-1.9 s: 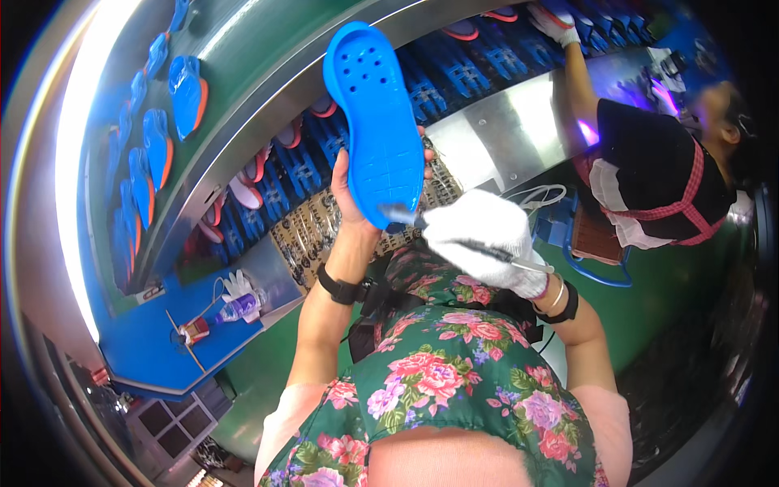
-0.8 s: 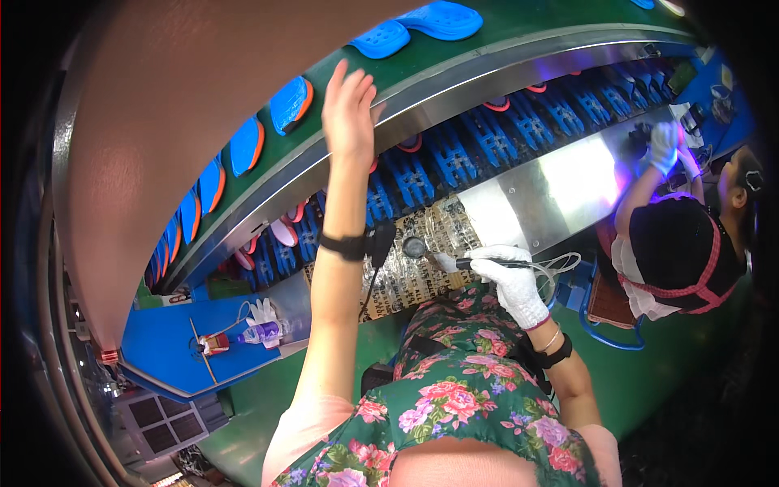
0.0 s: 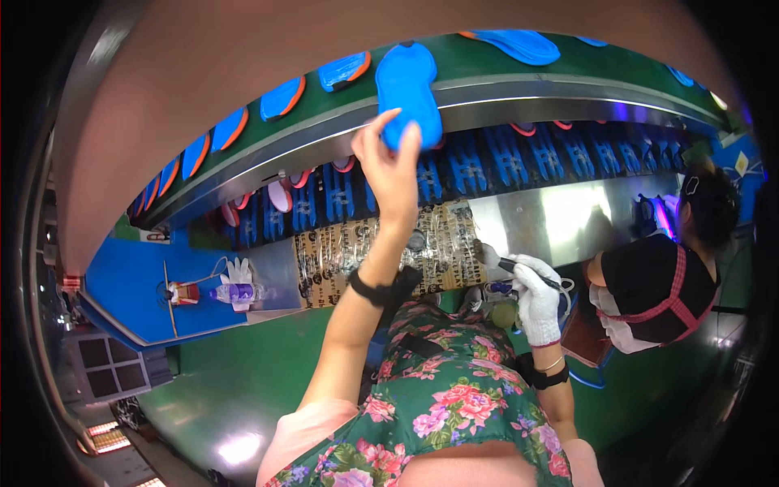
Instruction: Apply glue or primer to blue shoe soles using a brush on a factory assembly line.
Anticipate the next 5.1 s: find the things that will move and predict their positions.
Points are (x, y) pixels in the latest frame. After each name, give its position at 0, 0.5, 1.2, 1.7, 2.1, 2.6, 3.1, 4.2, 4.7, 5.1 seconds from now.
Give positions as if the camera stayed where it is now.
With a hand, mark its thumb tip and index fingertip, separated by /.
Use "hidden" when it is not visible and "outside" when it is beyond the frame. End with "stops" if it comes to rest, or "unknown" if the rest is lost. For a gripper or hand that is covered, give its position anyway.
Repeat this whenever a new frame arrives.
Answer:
glue brush with black handle: (511, 267) (529, 271) (437, 257) (414, 234) (408, 242) (388, 276) (405, 265) (406, 310) (409, 332) (414, 328)
blue shoe sole with orange edge: (408, 95) (450, 213) (417, 254) (417, 254) (414, 250) (405, 246) (396, 248) (391, 219) (412, 229) (429, 251)
left hand: (410, 131)/(383, 111) (442, 247)/(463, 209) (366, 237)/(435, 232) (371, 241)/(429, 228) (369, 245)/(419, 229) (367, 254)/(414, 240) (351, 236)/(414, 230) (342, 210)/(413, 225) (367, 189)/(442, 214) (395, 198)/(451, 233)
right hand: (518, 270)/(518, 258) (543, 284)/(546, 266) (446, 270)/(448, 252) (417, 258)/(406, 246) (413, 278)/(400, 261) (404, 298)/(395, 282) (411, 297)/(402, 282) (415, 330)/(410, 320) (424, 347)/(418, 335) (427, 349)/(419, 342)

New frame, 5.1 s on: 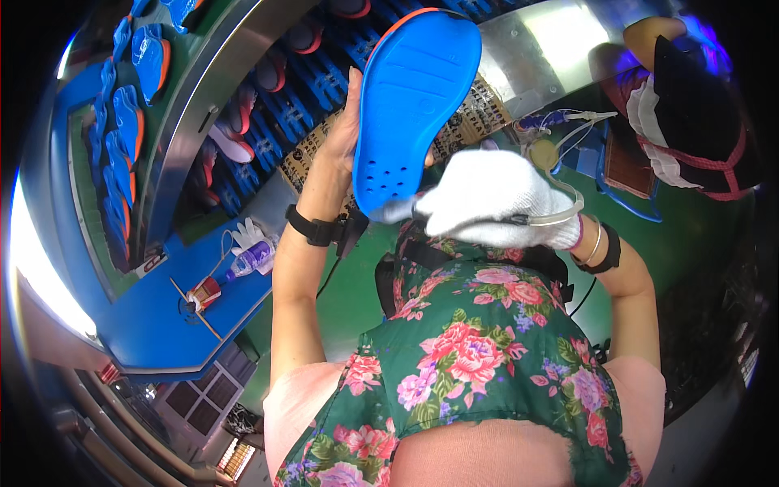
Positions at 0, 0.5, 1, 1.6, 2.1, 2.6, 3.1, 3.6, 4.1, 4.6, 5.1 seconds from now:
glue brush with black handle: (426, 213) (443, 144) (460, 147) (444, 191) (452, 199) (480, 127) (485, 129) (440, 48) (422, 106) (453, 108) (436, 183)
blue shoe sole with orange edge: (408, 110) (373, 99) (366, 91) (419, 102) (422, 114) (422, 117) (425, 100) (423, 102) (410, 84) (389, 79) (385, 73)
left hand: (336, 70)/(427, 79) (323, 88)/(412, 77) (313, 92)/(395, 64) (343, 56)/(444, 62) (373, 62)/(451, 81) (419, 122)/(443, 120) (362, 131)/(441, 88) (398, 122)/(441, 98) (387, 112)/(440, 80) (351, 99)/(435, 56) (336, 95)/(431, 48)
right hand: (454, 234)/(438, 231) (460, 163)/(454, 147) (479, 155)/(471, 138) (465, 223)/(453, 213) (481, 199)/(473, 194) (479, 138)/(471, 122) (499, 148)/(497, 127) (466, 122)/(440, 82) (458, 147)/(440, 120) (465, 155)/(459, 127) (461, 209)/(448, 201)

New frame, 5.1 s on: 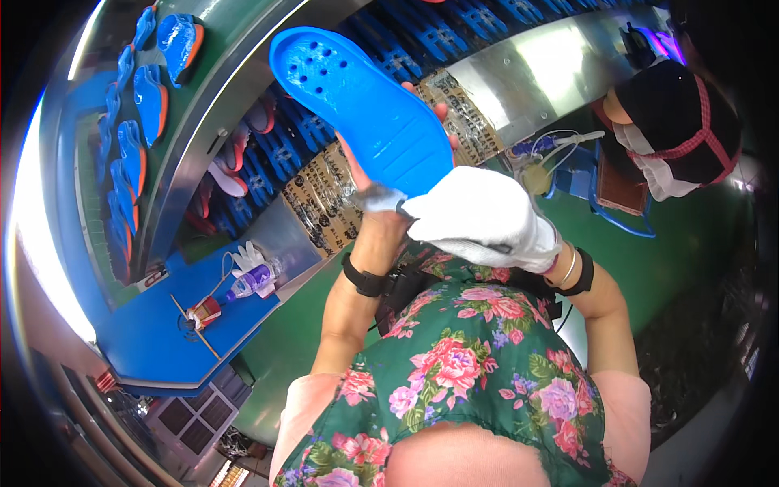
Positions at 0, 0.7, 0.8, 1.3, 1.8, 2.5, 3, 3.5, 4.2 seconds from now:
glue brush with black handle: (411, 211) (431, 231) (437, 192) (437, 190) (430, 221) (491, 52) (458, 198) (427, 67) (502, 83)
blue shoe sole with orange edge: (368, 112) (370, 106) (378, 105) (413, 106) (421, 98) (439, 126) (409, 106) (469, 172) (451, 112)
left hand: (325, 133)/(407, 87) (314, 129)/(406, 90) (317, 129)/(408, 91) (347, 108)/(434, 97) (357, 99)/(439, 92) (390, 124)/(456, 121) (368, 116)/(427, 105) (445, 149)/(482, 152) (396, 124)/(465, 110)
right hand: (436, 233)/(421, 226) (450, 234)/(444, 226) (455, 215)/(448, 207) (459, 223)/(450, 213) (454, 232)/(448, 220) (496, 79)/(488, 63) (472, 213)/(468, 198) (461, 67)/(440, 51) (510, 105)/(510, 85)

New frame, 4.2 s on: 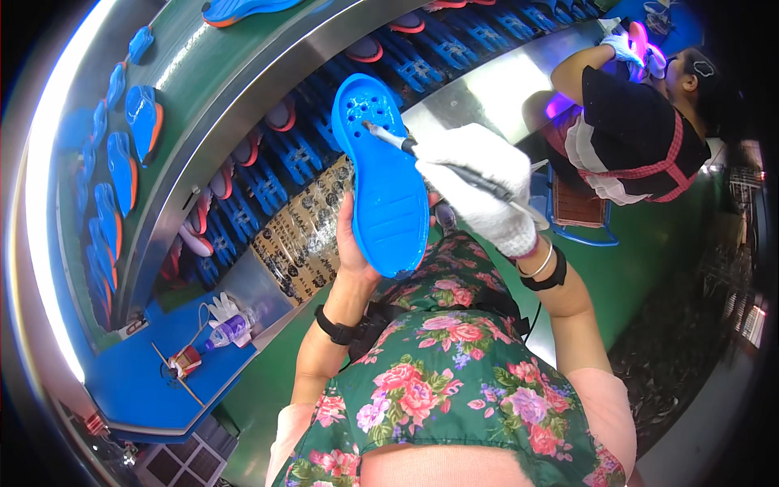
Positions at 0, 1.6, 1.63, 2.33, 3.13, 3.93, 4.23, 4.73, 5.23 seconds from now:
glue brush with black handle: (420, 152) (404, 220) (402, 220) (401, 219) (408, 209) (363, 266) (371, 282) (369, 282) (374, 276)
blue shoe sole with orange edge: (144, 122) (144, 122) (144, 122) (127, 193) (282, 225) (325, 225) (333, 237) (330, 243) (332, 236)
blue shoe sole with orange edge: (383, 177) (175, 97) stops
left hand: (335, 191)/(400, 170) (132, 189)/(168, 154) (126, 191)/(161, 160) (105, 195)/(115, 163) (211, 258)/(286, 210) (227, 211)/(291, 194) (226, 218)/(276, 202) (234, 222)/(270, 224) (243, 220)/(274, 222)
right hand: (429, 171)/(427, 154) (413, 225)/(407, 210) (412, 224)/(407, 209) (410, 221)/(404, 208) (433, 218)/(423, 202) (409, 302)/(380, 298) (431, 318)/(389, 311) (416, 318)/(383, 313) (421, 307)/(387, 307)

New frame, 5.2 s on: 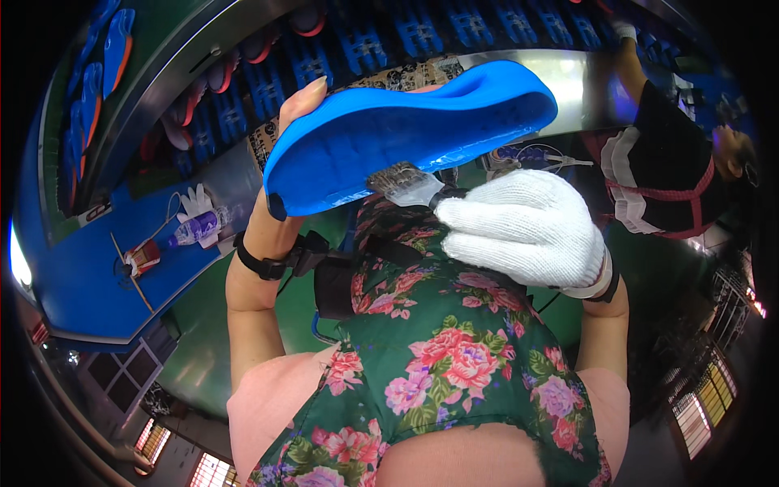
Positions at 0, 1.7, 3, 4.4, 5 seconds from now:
glue brush with black handle: (448, 198) (553, 140) (465, 150) (530, 155) (573, 177)
blue shoe sole with orange edge: (405, 136) (192, 109) hidden hidden hidden
left hand: (290, 86)/(332, 99) (143, 178)/(243, 75) unknown
right hand: (488, 252)/(458, 240) (575, 159)/(576, 135) (479, 156)/(477, 140) (531, 166)/(528, 152) (576, 189)/(578, 178)

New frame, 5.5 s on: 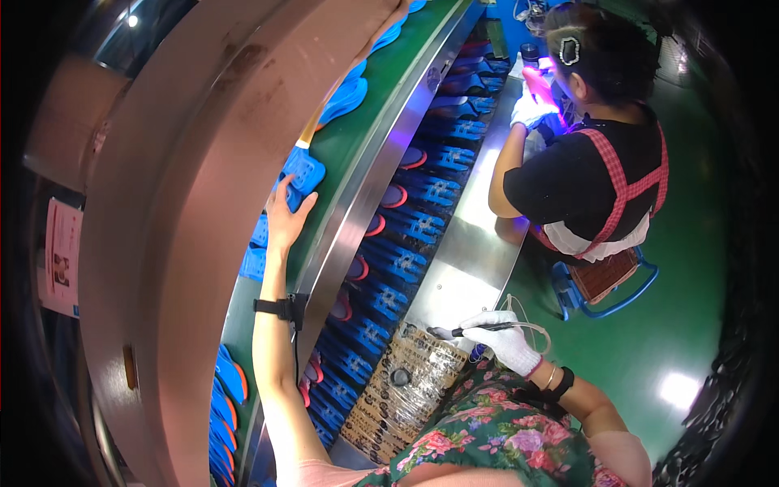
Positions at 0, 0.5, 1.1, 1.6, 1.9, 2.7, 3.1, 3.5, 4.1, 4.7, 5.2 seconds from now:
glue brush with black handle: (463, 331) (468, 331) (475, 329) (460, 342) (453, 347) (375, 401) (368, 402) (361, 404) (343, 378) (332, 409) (345, 416)
blue shoe sole with orange edge: (253, 263) (262, 259) (294, 203) (271, 281) (276, 353) (402, 403) (393, 396) (384, 396) (375, 391) stops
blue shoe sole with orange edge: (301, 173) (356, 95) (356, 95) (356, 95) (356, 95) (356, 95) (356, 95) hidden hidden hidden hidden
left hand: (314, 197)/(293, 183) (276, 263)/(263, 252) (300, 208)/(296, 202) (248, 308)/(247, 293) (296, 367)/(269, 359) (414, 416)/(374, 368) (363, 398)/(375, 365) (341, 397)/(364, 368) (340, 397)/(365, 360) (349, 401)/(356, 373) (336, 400)/(365, 368)
right hand: (470, 336)/(464, 330) (453, 338)/(448, 331) (458, 336)/(452, 331) (453, 346)/(449, 340) (444, 354)/(441, 347) (384, 408)/(373, 394) (376, 412)/(365, 398) (371, 413)/(361, 403) (374, 404)/(350, 392) (356, 419)/(339, 412) (367, 433)/(347, 431)

